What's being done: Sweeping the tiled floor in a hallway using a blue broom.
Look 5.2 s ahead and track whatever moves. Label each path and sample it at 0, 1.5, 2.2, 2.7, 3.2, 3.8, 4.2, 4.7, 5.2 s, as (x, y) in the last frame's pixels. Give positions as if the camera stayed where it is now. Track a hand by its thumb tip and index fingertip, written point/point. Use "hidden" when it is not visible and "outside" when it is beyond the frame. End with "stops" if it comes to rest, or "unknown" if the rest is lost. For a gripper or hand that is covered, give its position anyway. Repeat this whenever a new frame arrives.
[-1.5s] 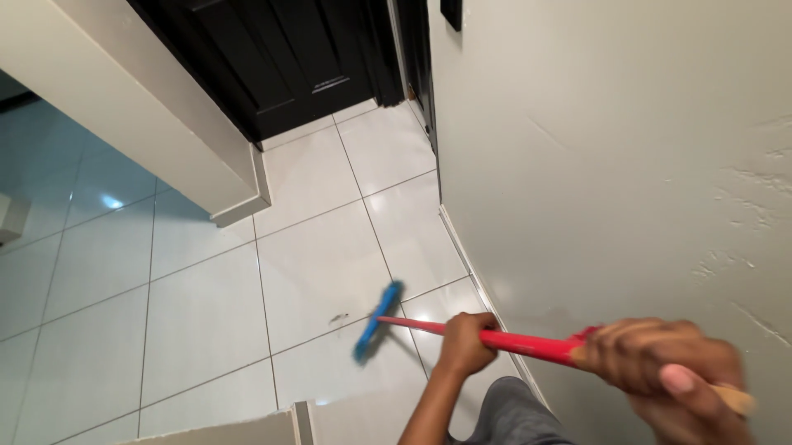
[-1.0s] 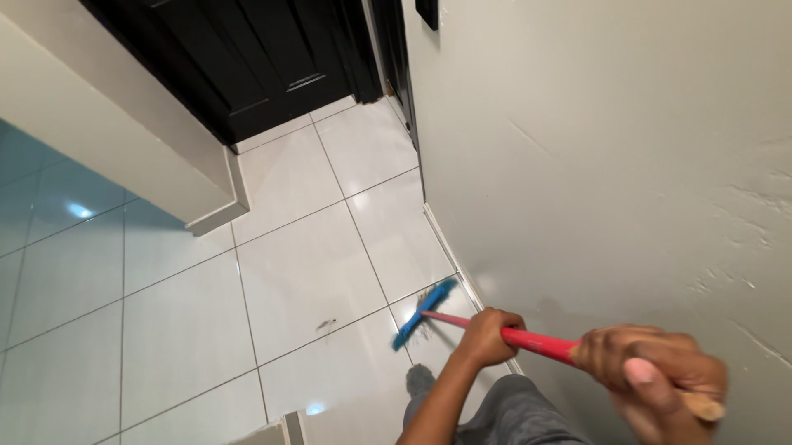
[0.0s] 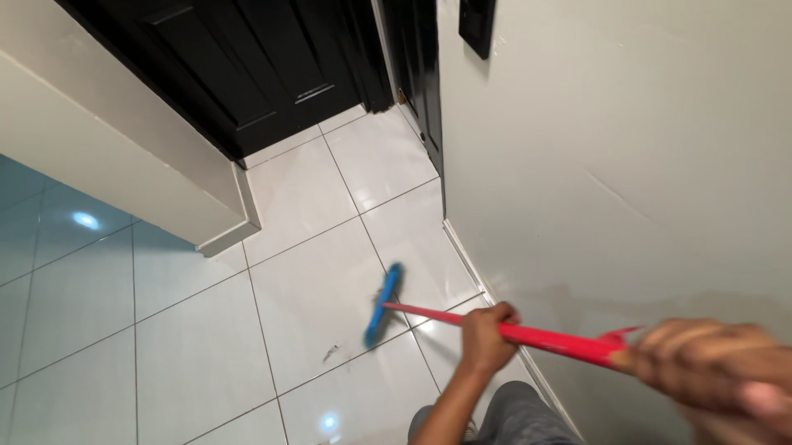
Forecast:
blue broom with red handle: (453, 319) (423, 249) (428, 245) (389, 263) (400, 226) (390, 197) (355, 201) (341, 218) (382, 193)
left hand: (516, 320)/(515, 319) (484, 246)/(483, 239) (479, 242)/(481, 238) (430, 268)/(433, 266) (457, 239)/(458, 228) (449, 204)/(454, 200) (415, 207)/(417, 205) (399, 221)/(399, 219) (446, 197)/(451, 195)
right hand: (738, 388)/(729, 391) (669, 204)/(653, 247) (538, 163)/(549, 215) (495, 227)/(506, 260) (586, 185)/(611, 207) (472, 109)/(485, 143) (413, 109)/(434, 141) (419, 123)/(439, 156) (508, 99)/(511, 143)

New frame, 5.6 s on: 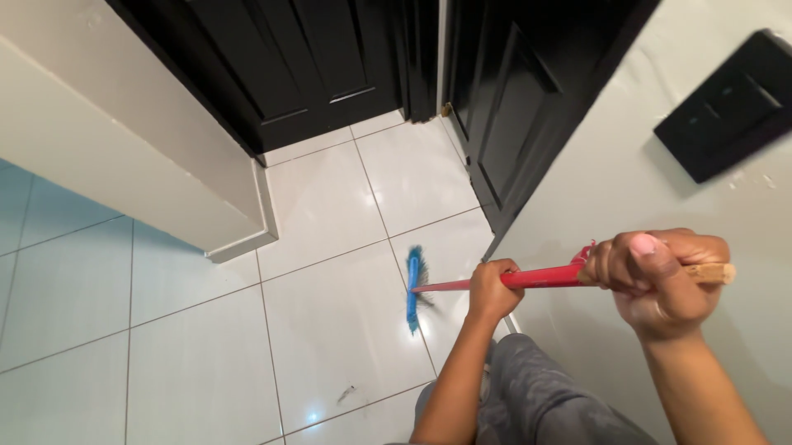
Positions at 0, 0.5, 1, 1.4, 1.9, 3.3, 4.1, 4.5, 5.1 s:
blue broom with red handle: (463, 284) (428, 264) (493, 207) (478, 189) (408, 199) (405, 166) (401, 162) (449, 115) (410, 101)
left hand: (516, 280)/(518, 277) (476, 258)/(475, 256) (553, 205)/(556, 202) (520, 192)/(523, 187) (448, 200)/(451, 199) (456, 173)/(458, 171) (454, 164)/(454, 161) (502, 115)/(503, 112) (456, 119)/(457, 118)
right hand: (647, 241)/(652, 292) (597, 189)/(610, 227) (709, 103)/(699, 151) (603, 82)/(614, 126) (514, 90)/(529, 126) (509, 42)/(517, 91) (581, 26)/(576, 80) (602, 24)/(608, 65) outside/(516, 15)

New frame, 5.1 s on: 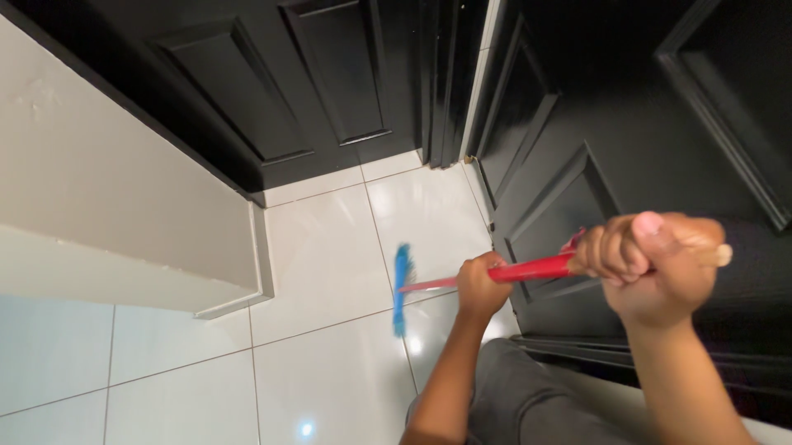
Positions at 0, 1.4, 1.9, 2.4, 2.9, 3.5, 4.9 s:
blue broom with red handle: (450, 282) (394, 284) (476, 194) (488, 179) (416, 217) (378, 233) (442, 125)
left hand: (503, 271)/(505, 269) (447, 267)/(449, 262) (495, 207)/(498, 200) (505, 193)/(511, 188) (477, 195)/(479, 197) (428, 212)/(436, 212) (465, 145)/(469, 143)
right hand: (652, 227)/(648, 279) (561, 199)/(562, 242) (507, 84)/(525, 145) (509, 91)/(522, 137) (518, 61)/(527, 107) (465, 89)/(481, 130) outside/(482, 38)

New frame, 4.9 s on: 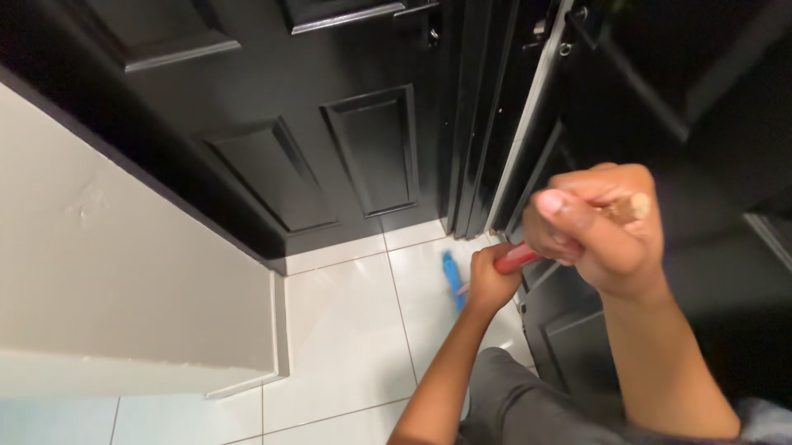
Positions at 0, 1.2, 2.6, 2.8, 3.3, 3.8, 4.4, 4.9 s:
blue broom with red handle: (505, 263) (432, 277) (492, 178) (467, 183) (383, 222) (352, 255) (337, 273) (327, 291)
left hand: (515, 259)/(519, 256) (465, 250)/(467, 250) (499, 189)/(498, 192) (476, 197)/(475, 198) (416, 208)/(419, 205) (382, 234)/(386, 231) (363, 247)/(367, 244) (349, 258)/(353, 257)
right hand: (559, 195)/(588, 240) (515, 139)/(531, 169) (548, 50)/(557, 99) (498, 86)/(506, 117) (443, 88)/(457, 113) (386, 115)/(408, 140) (352, 129)/(373, 151) (325, 143)/(350, 166)

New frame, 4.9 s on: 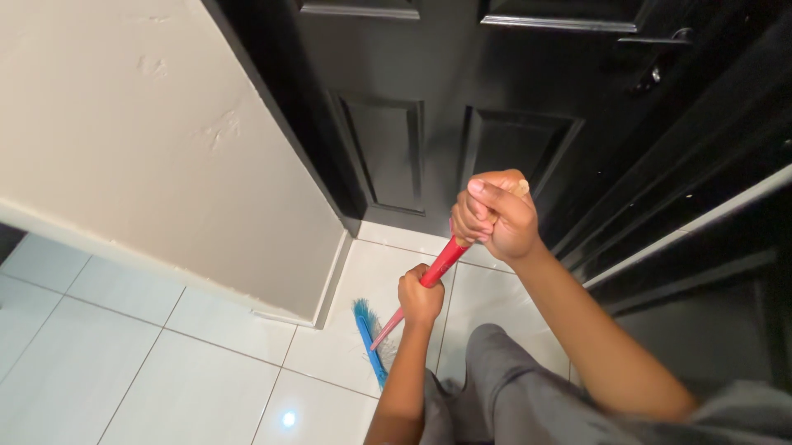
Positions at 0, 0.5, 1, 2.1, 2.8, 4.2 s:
blue broom with red handle: (398, 316) (405, 296) (440, 188) (377, 232) (364, 325) (391, 402)
left hand: (429, 277)/(434, 277) (444, 253)/(449, 250) (449, 190)/(451, 183) (396, 202)/(395, 199) (382, 300)/(383, 297) (408, 345)/(406, 339)
right hand: (477, 183)/(493, 218) (530, 122)/(543, 172) (471, 99)/(501, 130) (401, 61)/(422, 84) (415, 193)/(433, 207) (440, 270)/(464, 281)

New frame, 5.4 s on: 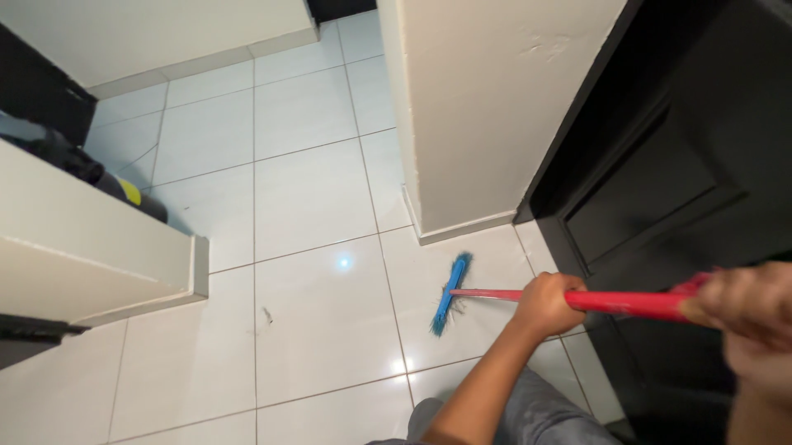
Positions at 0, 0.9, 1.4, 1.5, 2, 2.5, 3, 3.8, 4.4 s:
blue broom with red handle: (512, 295) (408, 271) (472, 302) (473, 317) (370, 363) (350, 316) (356, 264) (372, 234) (342, 236)
left hand: (575, 302)/(579, 300) (451, 279)/(453, 277) (533, 294)/(537, 290) (535, 307)/(541, 305) (435, 351)/(442, 346) (407, 317)/(415, 315) (413, 269)/(414, 268) (421, 233)/(426, 228) (397, 242)/(398, 238)

